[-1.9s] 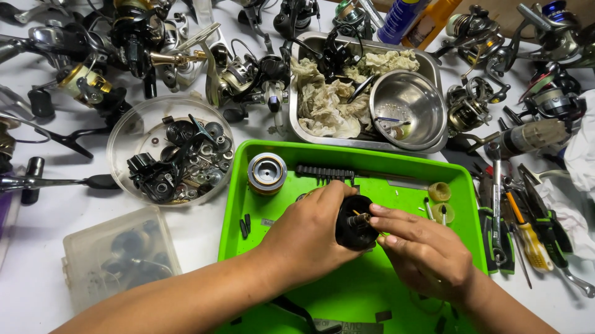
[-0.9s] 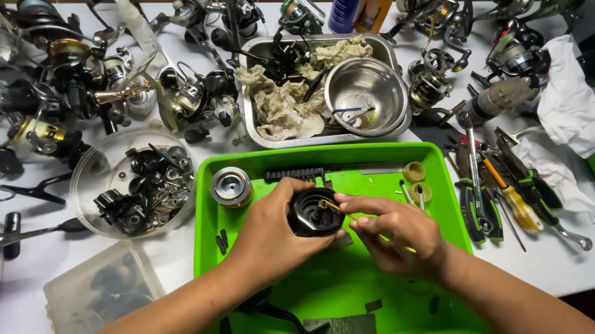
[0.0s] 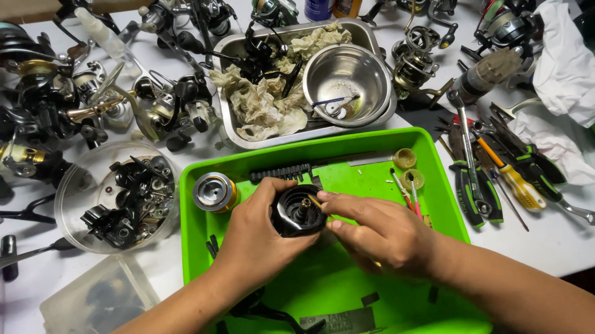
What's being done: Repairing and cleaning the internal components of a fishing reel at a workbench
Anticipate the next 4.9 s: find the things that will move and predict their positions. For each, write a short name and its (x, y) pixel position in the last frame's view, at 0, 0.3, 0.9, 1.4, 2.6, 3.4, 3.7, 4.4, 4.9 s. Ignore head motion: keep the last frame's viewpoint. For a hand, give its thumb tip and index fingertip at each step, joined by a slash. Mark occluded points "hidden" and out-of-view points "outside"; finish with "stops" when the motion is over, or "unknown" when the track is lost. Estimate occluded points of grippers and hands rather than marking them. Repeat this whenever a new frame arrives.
black fishing reel body: (299, 211) (297, 206) (303, 214) (310, 218) (302, 216) stops
thin yellow-handled brush: (349, 236) (352, 225) (358, 223) (357, 213) (332, 211) (339, 215) (340, 216) (337, 213) (342, 219)
left hand: (320, 228)/(294, 190) (322, 225)/(292, 179) (333, 239)/(299, 192) (332, 264)/(308, 179) (328, 253)/(298, 191) (330, 249)/(294, 192) (329, 249)/(294, 193) (329, 255)/(299, 193) (330, 254)/(299, 191)
right hand: (338, 234)/(332, 223) (342, 229)/(342, 224) (345, 229)/(347, 225) (346, 219)/(350, 214) (328, 225)/(325, 214) (330, 225)/(331, 219) (329, 225)/(332, 218) (329, 232)/(324, 218) (337, 233)/(330, 220)

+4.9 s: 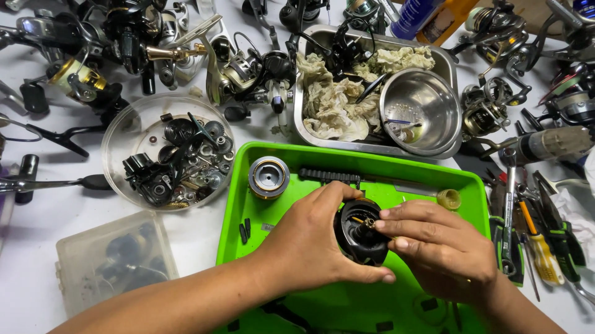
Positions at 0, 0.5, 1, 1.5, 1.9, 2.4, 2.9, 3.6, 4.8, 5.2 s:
thin yellow-handled brush: (410, 248) (410, 247) (408, 246) (400, 253) (400, 254) (405, 253) (403, 251) (398, 259) (404, 258) (421, 255)
left hand: (389, 279)/(363, 204) (391, 277)/(360, 205) (387, 277)/(359, 204) (381, 266)/(353, 202) (382, 268)/(351, 203) (379, 264)/(348, 207) (379, 270)/(351, 209) (375, 262)/(343, 209) (379, 255)/(339, 211) (381, 281)/(365, 198)
right hand: (399, 260)/(397, 245) (400, 254)/(400, 245) (393, 252)/(394, 244) (398, 257)/(387, 243) (397, 257)/(389, 247) (388, 256)/(392, 251) (388, 253)/(391, 249) (394, 257)/(376, 230) (389, 259)/(392, 250) (400, 251)/(406, 246)

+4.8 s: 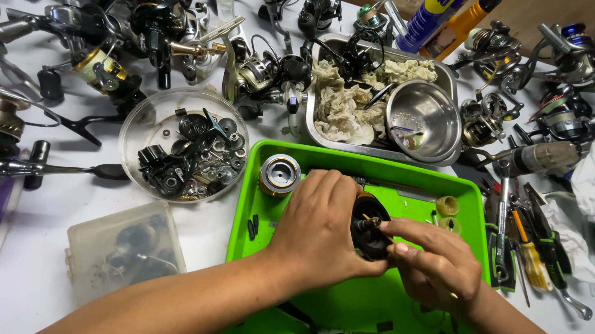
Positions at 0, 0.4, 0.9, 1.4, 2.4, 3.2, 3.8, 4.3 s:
black fishing reel body: (370, 227) (377, 233) (381, 235) (379, 232) (377, 235) (374, 231) stops
thin yellow-handled brush: (409, 255) (426, 253) (427, 252) (431, 246) (422, 253) (421, 254) (420, 252) (417, 257)
left hand: (385, 252)/(349, 208) (387, 278)/(373, 197) (402, 279)/(379, 211) (402, 272)/(377, 210) (401, 277)/(377, 212) (400, 268)/(369, 209) (400, 275)/(372, 212) (397, 267)/(367, 210)
right hand: (395, 257)/(398, 248) (405, 249)/(412, 243) (410, 255)/(414, 247) (412, 246)/(425, 243) (409, 260)/(408, 247) (418, 259)/(408, 248) (403, 261)/(406, 247) (406, 260)/(405, 247)

